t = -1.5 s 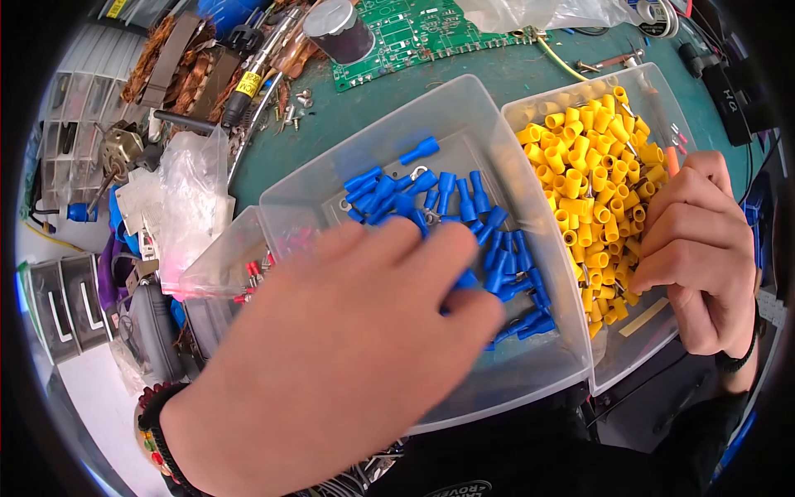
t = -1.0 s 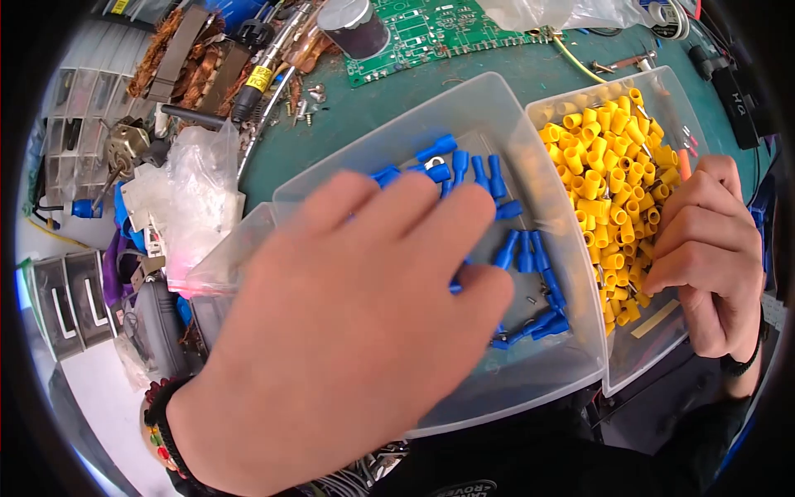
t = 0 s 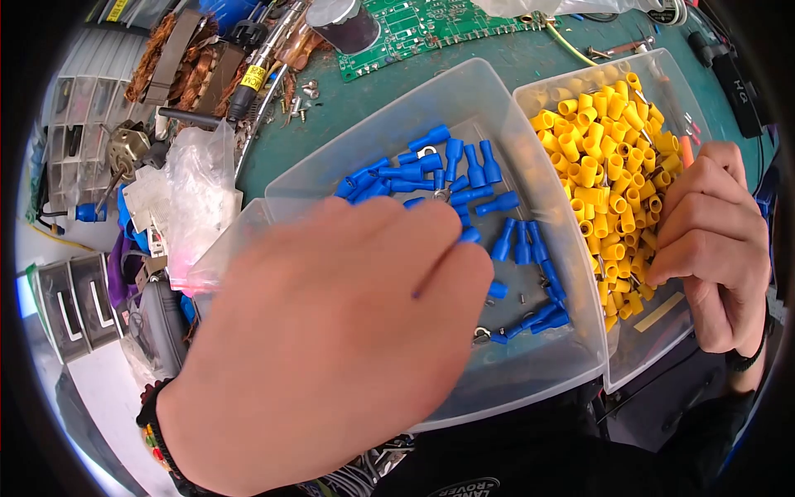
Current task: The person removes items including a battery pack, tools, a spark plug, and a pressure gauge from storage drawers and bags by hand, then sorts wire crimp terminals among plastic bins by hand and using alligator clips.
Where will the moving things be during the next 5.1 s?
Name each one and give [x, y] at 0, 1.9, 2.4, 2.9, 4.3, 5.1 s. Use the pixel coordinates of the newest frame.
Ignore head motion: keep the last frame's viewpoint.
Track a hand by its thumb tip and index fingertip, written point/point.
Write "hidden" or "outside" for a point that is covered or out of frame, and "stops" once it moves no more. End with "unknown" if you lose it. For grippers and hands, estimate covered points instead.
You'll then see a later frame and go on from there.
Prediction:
pile of blue crimp terminals: [466, 217] [461, 237] [458, 238] [487, 261] [427, 233] [427, 233]
pile of red crimp terminals: [260, 274] [260, 274] [260, 274] [260, 274] [260, 274] [303, 293]
left hand: [447, 307]/[459, 288] [283, 265]/[388, 217] [287, 280]/[394, 227] [317, 259]/[448, 209] [272, 339]/[328, 255] [271, 358]/[267, 319]

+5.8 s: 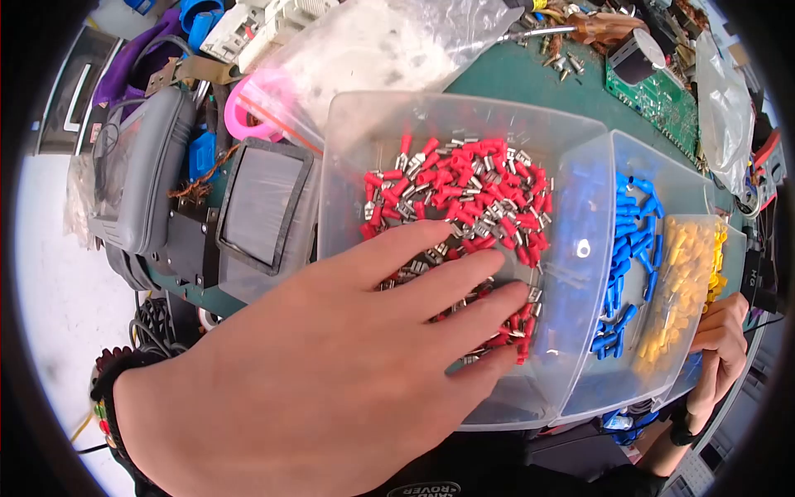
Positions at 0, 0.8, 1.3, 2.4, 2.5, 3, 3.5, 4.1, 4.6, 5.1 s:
pile of red crimp terminals: [462, 224] [463, 239] [483, 239] [477, 232] [472, 231] [487, 240] [476, 244] [476, 234] [475, 231] [474, 226]
left hand: [455, 388]/[495, 357] [384, 360]/[399, 331] [386, 318]/[432, 257] [452, 378]/[378, 291] [434, 365]/[351, 285] [387, 304]/[394, 251] [378, 333]/[412, 309] [376, 317]/[419, 254] [447, 361]/[465, 307] [474, 308]/[496, 244]
right hand: [702, 346]/[694, 346] [699, 351]/[691, 353] [701, 354]/[693, 355] [703, 349]/[695, 339] [702, 347]/[693, 339] [713, 346]/[696, 336] [715, 345]/[699, 336] [725, 347]/[704, 339] [705, 347]/[695, 338] [704, 345]/[695, 340]

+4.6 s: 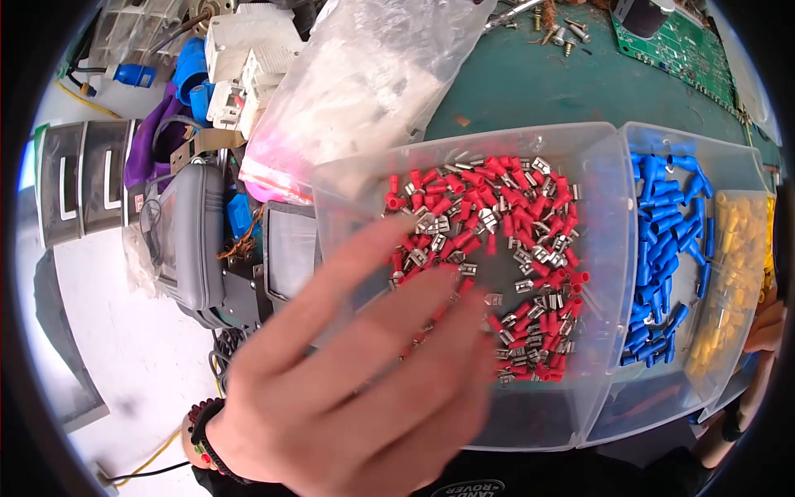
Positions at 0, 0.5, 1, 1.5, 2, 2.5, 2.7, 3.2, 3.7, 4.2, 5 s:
pile of red crimp terminals: [494, 255] [495, 246] [508, 250] [495, 257] [475, 284] [475, 247] [464, 272] stops
left hand: [459, 395]/[482, 340] [486, 345]/[510, 273] [460, 312]/[535, 225] [490, 307]/[532, 253] [416, 388]/[451, 327] [454, 380]/[492, 321] [462, 454]/[473, 444] outside [581, 453]/[579, 437] [572, 427]/[568, 420] unknown

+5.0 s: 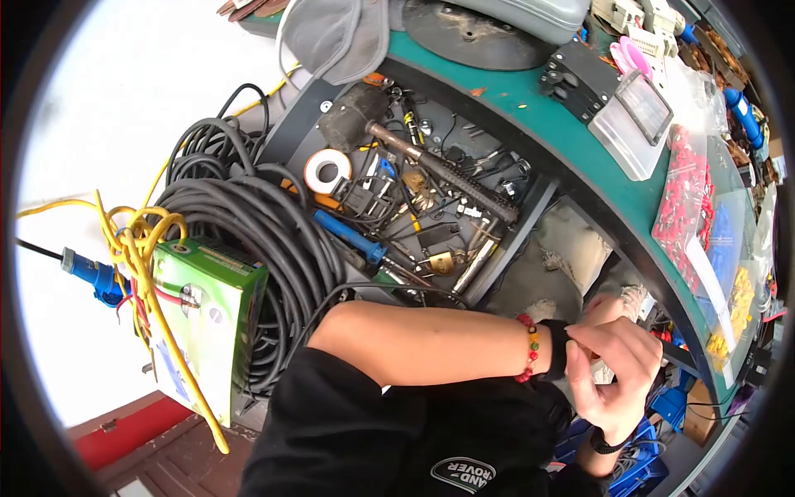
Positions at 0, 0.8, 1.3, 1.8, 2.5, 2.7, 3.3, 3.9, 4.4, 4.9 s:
small silver flange nut: hidden hidden [412, 124] [435, 127] [442, 152] [465, 146] [440, 138] hidden hidden hidden
black rubber mallet: [404, 148] [404, 148] [404, 148] [404, 148] [404, 148] [404, 148] [404, 148] [400, 152] [344, 190] [339, 190]
right hand: [577, 347]/[582, 334] [459, 232]/[453, 181] [435, 135]/[431, 115] [437, 139]/[436, 125] [460, 139]/[437, 152] [472, 137]/[465, 148] [463, 149]/[452, 142] [430, 187]/[440, 175] [381, 217]/[385, 197] [469, 151]/[483, 124]

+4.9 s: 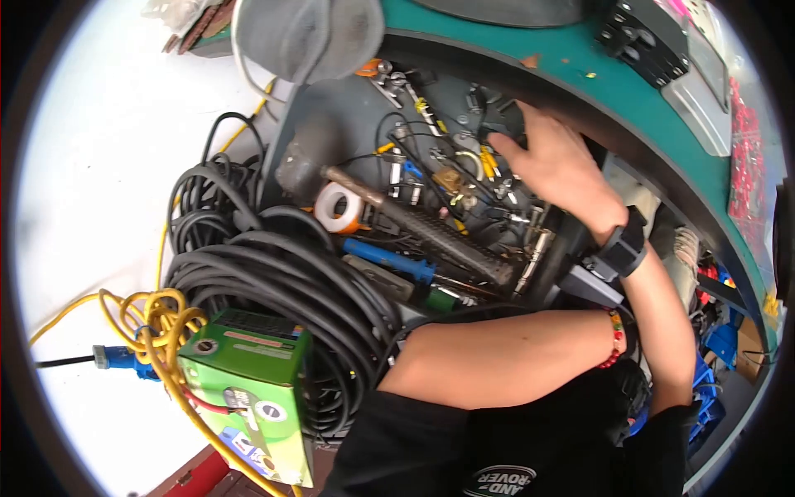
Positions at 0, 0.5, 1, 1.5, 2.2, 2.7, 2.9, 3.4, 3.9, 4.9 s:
left hand: [616, 336]/[620, 327] [601, 332]/[606, 321] [593, 315]/[600, 301] [581, 302]/[590, 287] [634, 315]/[642, 299] [632, 217]/[607, 201] [559, 186]/[521, 172] [592, 140]/[553, 146] [627, 215]/[594, 220] [537, 230]/[514, 207]
right hand: [506, 133]/[513, 95] [471, 146]/[467, 130] [432, 121]/[431, 106] [391, 98]/[391, 84] [617, 360]/[626, 287] [669, 310]/[662, 307] [675, 300]/[666, 299] [667, 287]/[659, 286] stops

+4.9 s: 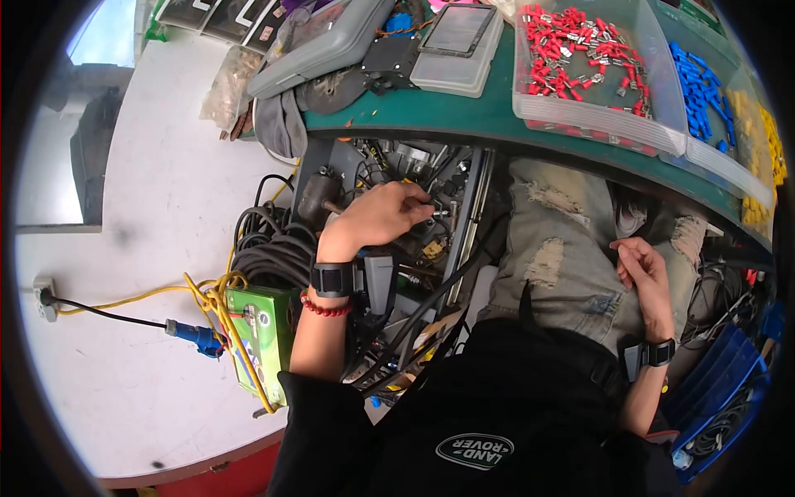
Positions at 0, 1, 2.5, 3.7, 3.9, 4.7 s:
left hand: [428, 210]/[422, 201] [392, 210]/[391, 181] [398, 183]/[401, 168] [403, 179]/[404, 166] [407, 189]/[413, 175] [408, 189]/[413, 185]

